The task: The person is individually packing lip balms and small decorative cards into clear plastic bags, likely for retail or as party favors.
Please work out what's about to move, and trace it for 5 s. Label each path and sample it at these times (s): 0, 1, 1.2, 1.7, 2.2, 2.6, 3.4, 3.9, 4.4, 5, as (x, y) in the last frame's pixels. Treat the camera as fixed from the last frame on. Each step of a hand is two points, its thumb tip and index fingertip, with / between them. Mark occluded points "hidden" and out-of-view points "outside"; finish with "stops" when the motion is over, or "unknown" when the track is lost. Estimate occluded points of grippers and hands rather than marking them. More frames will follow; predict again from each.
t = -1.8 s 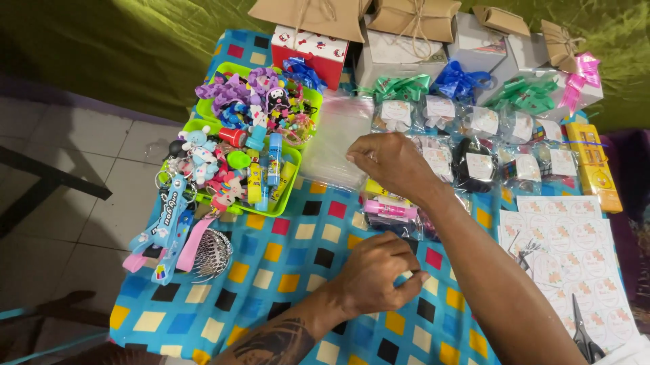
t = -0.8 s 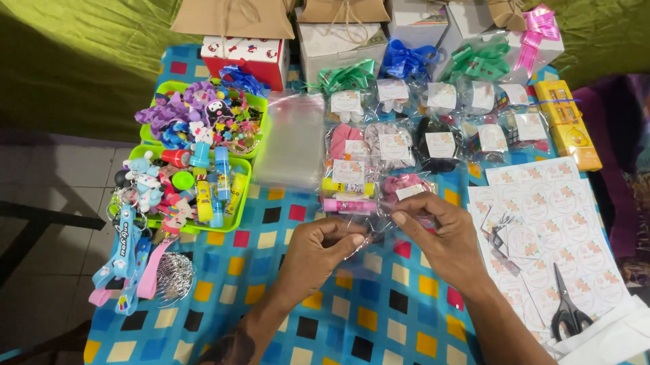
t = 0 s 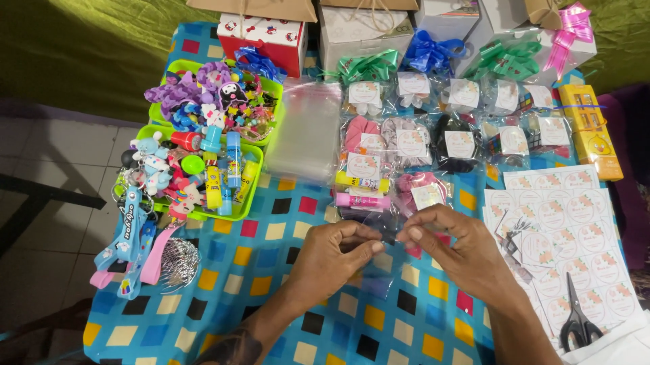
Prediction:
clear plastic bag: (386, 266) (374, 302) (367, 309) (370, 309) (365, 314) (389, 314) (369, 291) (364, 292) (372, 300) (365, 297)
blue lip balm tube: (234, 159) (234, 159) (234, 159) (234, 159) (280, 152) (418, 210) (407, 265) (415, 280) (447, 222) (400, 280)
left hand: (382, 245)/(382, 238) (386, 257)/(386, 261) (385, 255)/(385, 259) (379, 257)/(353, 267) (390, 277)/(392, 277) (402, 295)/(400, 295) (385, 236)/(382, 238) (373, 232)/(371, 235) (381, 246)/(382, 251) (388, 245)/(386, 248)
right hand: (410, 231)/(405, 231) (406, 225)/(396, 223) (365, 224)/(358, 215) (234, 202)/(217, 136) (273, 185)/(270, 117) (418, 219)/(426, 170) (412, 242)/(384, 238) (422, 281)/(425, 275) (446, 235)/(457, 226) (408, 264)/(385, 253)

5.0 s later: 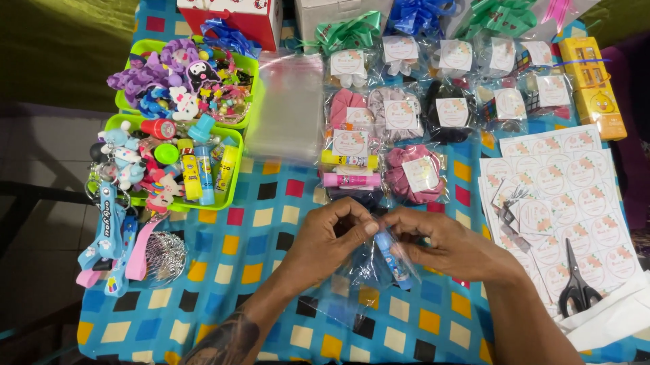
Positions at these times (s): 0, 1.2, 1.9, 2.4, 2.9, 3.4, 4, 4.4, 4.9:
clear plastic bag: (355, 279) (357, 283) (355, 280) (362, 275) (377, 253) (395, 216) (392, 197) (394, 197) (411, 216)
blue lip balm tube: (391, 259) (378, 264) (368, 265) (379, 270) (384, 267) (387, 252) (391, 230) (383, 230) (397, 234)
left hand: (376, 224)/(374, 227) (381, 224)/(377, 229) (380, 222)/(375, 225) (376, 239)/(375, 196) (382, 253)/(383, 236) (375, 236)/(383, 213) (383, 246)/(378, 195) (370, 222)/(372, 197) (390, 256)/(399, 219)
right hand: (398, 242)/(374, 232) (381, 241)/(376, 243) (373, 245)/(370, 230) (384, 239)/(377, 209) (393, 240)/(378, 218) (420, 202)/(416, 171) (418, 185)/(420, 183) (432, 191)/(441, 182) (433, 214)/(417, 200)

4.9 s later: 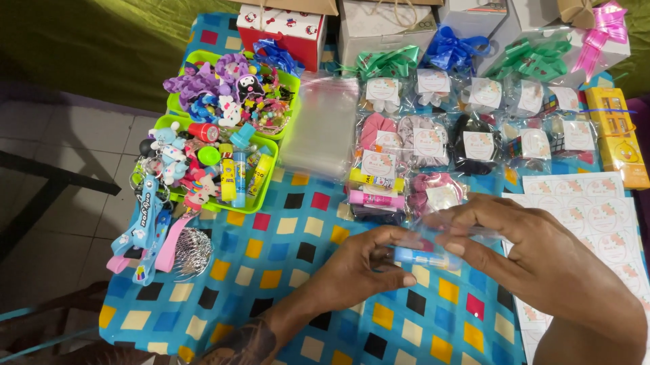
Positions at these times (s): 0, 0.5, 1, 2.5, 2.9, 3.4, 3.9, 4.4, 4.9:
clear plastic bag: (437, 241) (421, 225) (427, 230) (432, 224) (432, 216) (428, 217) (417, 212) (410, 214) (417, 232)
blue lip balm tube: (421, 258) (400, 260) (395, 258) (402, 251) (403, 247) (404, 249) (398, 247) (396, 249) (400, 265)
colorful bead bracelet: hidden hidden hidden (515, 140) (468, 191) (435, 220) (409, 230) (402, 231) (412, 249)
left hand: (414, 279)/(425, 243) (408, 266)/(418, 245) (404, 260)/(412, 242) (407, 257)/(414, 211) (405, 251)/(408, 206) (405, 255)/(411, 210) (402, 248)/(408, 220) (402, 254)/(407, 221) (408, 279)/(419, 239)
right hand: (459, 242)/(443, 227) (462, 218)/(461, 220) (322, 151)/(323, 158) (564, 142)/(570, 141) (505, 188)/(503, 194) (482, 211)/(465, 210) (473, 209)/(466, 206) (464, 191)/(452, 187) (447, 201)/(436, 204)

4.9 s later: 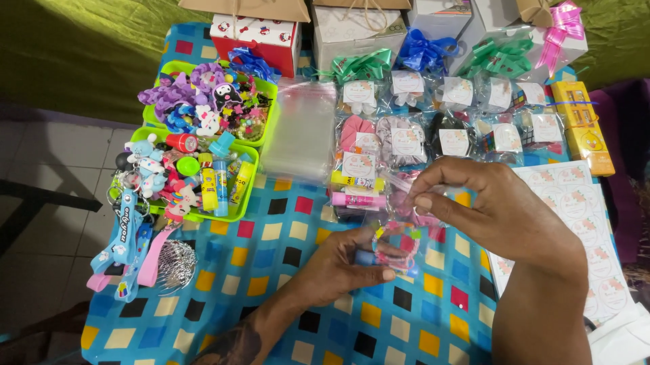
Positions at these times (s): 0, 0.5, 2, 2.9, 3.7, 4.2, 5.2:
small white floral card: hidden hidden (551, 238) (476, 168) (422, 212) (407, 234) (389, 239)
left hand: (392, 274)/(402, 235) (391, 269)/(402, 231) (396, 271)/(407, 251) (394, 276)/(409, 246) (390, 274)/(404, 231) (391, 268)/(400, 223) (388, 262)/(396, 223)
right hand: (424, 196)/(414, 200) (427, 188)/(411, 190) (573, 241)/(576, 235) (493, 153)/(495, 144) (426, 201)/(427, 191) (404, 222)/(394, 209) (391, 229)/(384, 221)

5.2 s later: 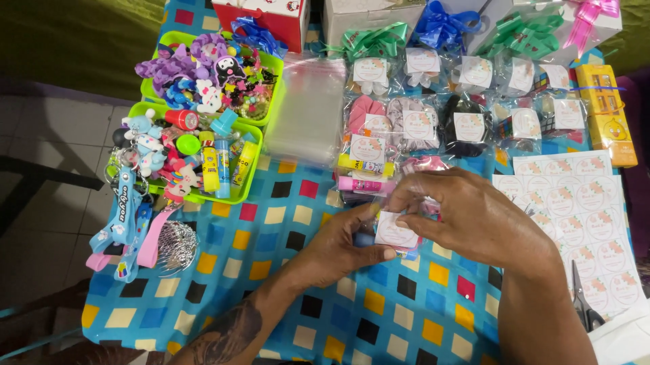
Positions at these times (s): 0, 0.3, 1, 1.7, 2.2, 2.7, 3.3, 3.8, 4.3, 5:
clear plastic bag: (396, 218) (400, 217) (406, 203) (392, 212) (384, 210) (387, 207) (392, 217) (392, 227) (384, 222) (390, 134)
blue lip balm tube: (386, 246) (387, 248) hidden hidden hidden hidden hidden (397, 251) (384, 242) (381, 150)
colorful bead bracelet: (392, 232) hidden hidden (387, 218) (385, 215) (386, 212) (393, 212) (396, 218) (383, 214) hidden
small white floral card: (397, 230) (399, 236) (392, 223) (389, 229) (385, 227) (385, 222) (394, 226) (398, 232) (385, 222) (399, 129)
left hand: (395, 254)/(404, 213) (399, 245)/(410, 208) (389, 229)/(394, 201) (369, 212)/(373, 202) (353, 205)/(341, 193) (360, 212)/(361, 195) (363, 204)/(366, 206) (394, 232)/(387, 211) (381, 219)/(377, 206) (390, 227)/(386, 196)
right hand: (399, 220)/(392, 211) (400, 218)/(392, 212) (416, 218)/(406, 182) (411, 216)/(407, 206) (416, 216)/(421, 205) (419, 214)/(420, 199) (430, 211)/(428, 208) (434, 205)/(428, 204) (401, 219)/(402, 214) (412, 127)/(420, 126)

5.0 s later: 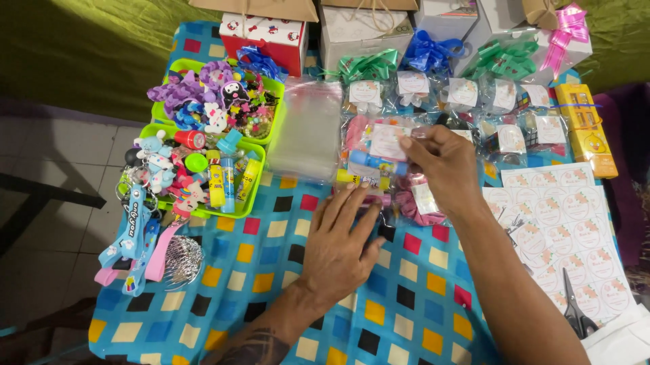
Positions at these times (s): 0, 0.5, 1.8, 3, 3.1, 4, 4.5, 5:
clear plastic bag: (381, 147) (368, 147) (366, 142) hidden hidden (360, 144) stops
blue lip balm tube: (373, 162) (364, 165) (361, 160) hidden hidden (359, 160) stops
small white floral card: (389, 142) (370, 147) (367, 138) hidden hidden (363, 140) stops
clear plastic bag: hidden hidden (305, 122) (300, 129) (301, 126) (378, 256) (368, 250) (371, 242)
left hand: (383, 233)/(379, 204) (387, 235)/(375, 186) (385, 223)/(365, 174) (379, 239)/(381, 228) (367, 225)/(372, 221) (377, 246)/(386, 233) (369, 231)/(376, 224) (370, 229)/(378, 207)
right hand: (401, 140)/(408, 139) (380, 148)/(388, 131) (377, 169)/(368, 152) (304, 156)/(321, 166) (315, 151)/(311, 149) (384, 215)/(373, 207) (383, 211)/(375, 214) (391, 216)/(396, 232)

